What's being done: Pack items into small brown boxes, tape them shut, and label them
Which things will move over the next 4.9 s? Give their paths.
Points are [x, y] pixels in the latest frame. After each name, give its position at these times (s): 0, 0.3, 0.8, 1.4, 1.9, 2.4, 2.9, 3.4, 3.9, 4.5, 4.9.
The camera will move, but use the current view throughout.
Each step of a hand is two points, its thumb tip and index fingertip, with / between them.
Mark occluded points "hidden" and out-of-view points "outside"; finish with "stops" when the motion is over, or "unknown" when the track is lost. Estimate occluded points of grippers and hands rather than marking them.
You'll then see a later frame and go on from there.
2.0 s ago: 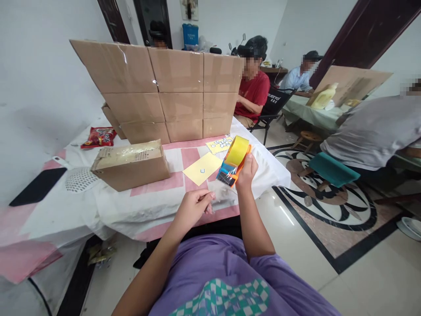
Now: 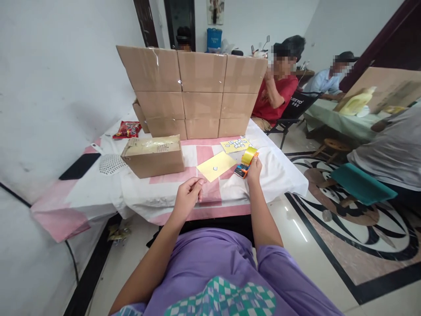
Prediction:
small white and blue label sticker: [215, 168] [215, 168] [215, 168] [215, 168] [215, 168] [215, 168] [214, 166] [214, 164] [213, 163] [204, 168] [203, 173]
strip of clear tape: [203, 181] [204, 181] [179, 161] [155, 141] [161, 141] hidden hidden hidden hidden hidden hidden
left hand: [205, 180]/[206, 185] [203, 182]/[205, 186] [186, 189]/[186, 194] [149, 151]/[152, 142] [159, 159]/[162, 152] [160, 159]/[161, 153] [160, 160]/[161, 153] [160, 160]/[161, 153] [160, 160]/[161, 153] [202, 173]/[204, 168] [203, 175]/[204, 173]
right hand: [257, 154]/[250, 157] [231, 164]/[232, 158] [199, 152]/[200, 157] [157, 137]/[158, 139] [174, 133]/[179, 121] [218, 167]/[213, 165] [211, 169]/[213, 169] [210, 167]/[212, 167] [214, 162]/[213, 164] [204, 167]/[203, 173] [205, 174]/[202, 177]

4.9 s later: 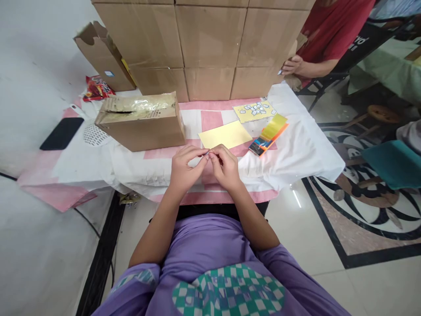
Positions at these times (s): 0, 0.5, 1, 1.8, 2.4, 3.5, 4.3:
small white and blue label sticker: [209, 154] [207, 157] [210, 159] [210, 162] [212, 169] [192, 127] [181, 129]
left hand: [209, 155]/[211, 153] [205, 155]/[209, 158] [209, 159]/[211, 160] [209, 160]/[206, 165] [208, 162]/[208, 163] [128, 126]/[105, 113] [115, 117]/[103, 99]
right hand: [212, 154]/[208, 158] [212, 157]/[209, 161] [213, 158]/[211, 163] [213, 161]/[211, 166] [214, 158]/[209, 171] [197, 125]/[193, 130] [190, 135]/[182, 137]

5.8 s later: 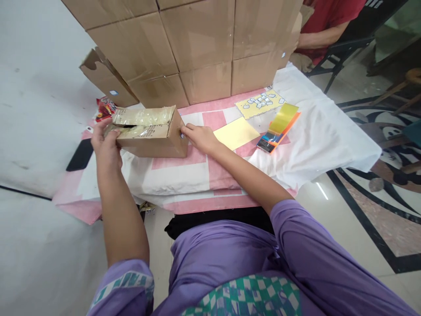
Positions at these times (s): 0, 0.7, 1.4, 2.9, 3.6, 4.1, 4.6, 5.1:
small brown cardboard box: [149, 132] [150, 134] [142, 147] [318, 65] [318, 65] [318, 65] hidden hidden
small brown cardboard box: [107, 79] [107, 79] [107, 79] [93, 65] [130, 89] [158, 107] stops
red snack packet: [105, 109] [105, 109] [105, 109] [105, 109] [105, 109] [105, 109] [105, 109] outside
small white and blue label sticker: [182, 134] hidden hidden [318, 76] hidden hidden hidden hidden
left hand: [121, 133]/[111, 121] [125, 131]/[116, 123] [121, 154]/[101, 142] [95, 82]/[78, 63] unknown
right hand: [186, 134]/[182, 133] [182, 151]/[177, 135] [173, 175]/[182, 118] unknown

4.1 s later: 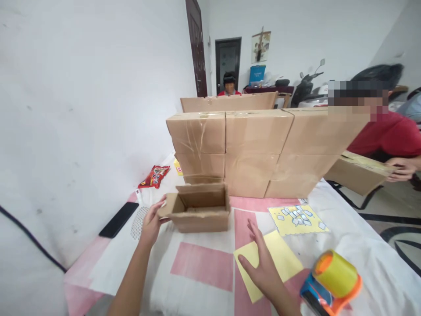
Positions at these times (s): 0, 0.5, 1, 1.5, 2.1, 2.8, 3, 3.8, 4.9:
small brown cardboard box: [199, 207] [202, 206] [202, 206] [202, 206] [202, 206] [202, 206] [204, 204] [208, 204] [211, 211]
red snack packet: [154, 176] [154, 176] [138, 146] [195, 181] [201, 207] [199, 202] [199, 202] hidden hidden
left hand: [164, 210]/[163, 205] [163, 185]/[162, 184] [116, 142]/[116, 140] [180, 173]/[167, 165] [187, 207]/[184, 214] [180, 193]/[177, 183] [178, 217]/[173, 197] [207, 203]/[199, 182] [205, 214]/[205, 202]
right hand: [239, 251]/[248, 222] [231, 245]/[233, 226] [234, 243]/[235, 228] [235, 246]/[237, 230] [234, 247]/[235, 230] [241, 239]/[237, 226] [231, 208]/[232, 191] [226, 206]/[232, 183] [325, 283]/[318, 273]

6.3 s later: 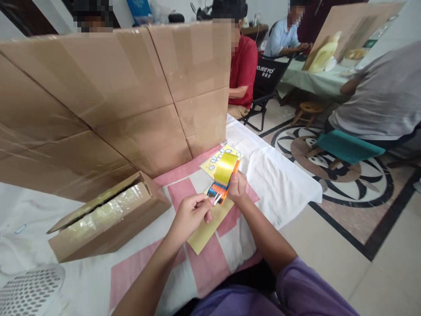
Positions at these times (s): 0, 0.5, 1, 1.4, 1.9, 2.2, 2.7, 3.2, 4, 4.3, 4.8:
orange and blue tape dispenser with yellow roll: [224, 176] [230, 175] [233, 174] [232, 175] [228, 178] [226, 180] [224, 180] [223, 184] stops
strip of clear tape: [216, 199] [222, 199] [222, 201] [221, 202] [219, 204] [218, 205] [215, 205] [214, 210] [216, 207] stops
left hand: [217, 198]/[212, 212] [220, 201]/[212, 218] [221, 203]/[212, 219] [221, 205]/[212, 220] [219, 202]/[211, 217] [218, 202]/[212, 216] [216, 202]/[211, 215] [216, 201]/[209, 213] [218, 203]/[213, 211] [220, 204]/[214, 212] [222, 206]/[215, 212]
right hand: [232, 175]/[230, 184] [244, 166]/[240, 180] [249, 165]/[242, 176] [249, 165]/[242, 176] [241, 164]/[235, 174] [240, 163]/[235, 175] [236, 164]/[228, 171] [235, 167]/[225, 171] stops

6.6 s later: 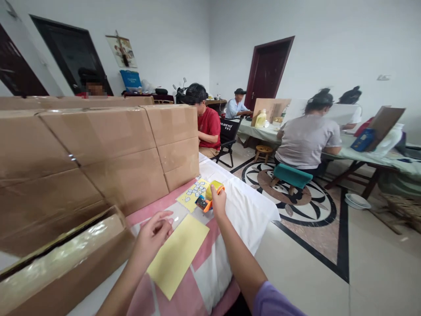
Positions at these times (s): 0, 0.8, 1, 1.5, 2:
small brown cardboard box: [69, 263] [69, 263] [69, 263] [79, 255] [71, 259]
strip of clear tape: [175, 219] [128, 237] [125, 222] [80, 241] [90, 229]
left hand: [175, 218]/[173, 216] [120, 263]/[105, 226] [88, 269]/[85, 246] [78, 268]/[58, 244] [84, 264]/[82, 242]
right hand: [214, 185]/[214, 192] [143, 252]/[142, 245] [120, 227]/[115, 233] [85, 228]/[89, 231] [88, 226]/[95, 193]

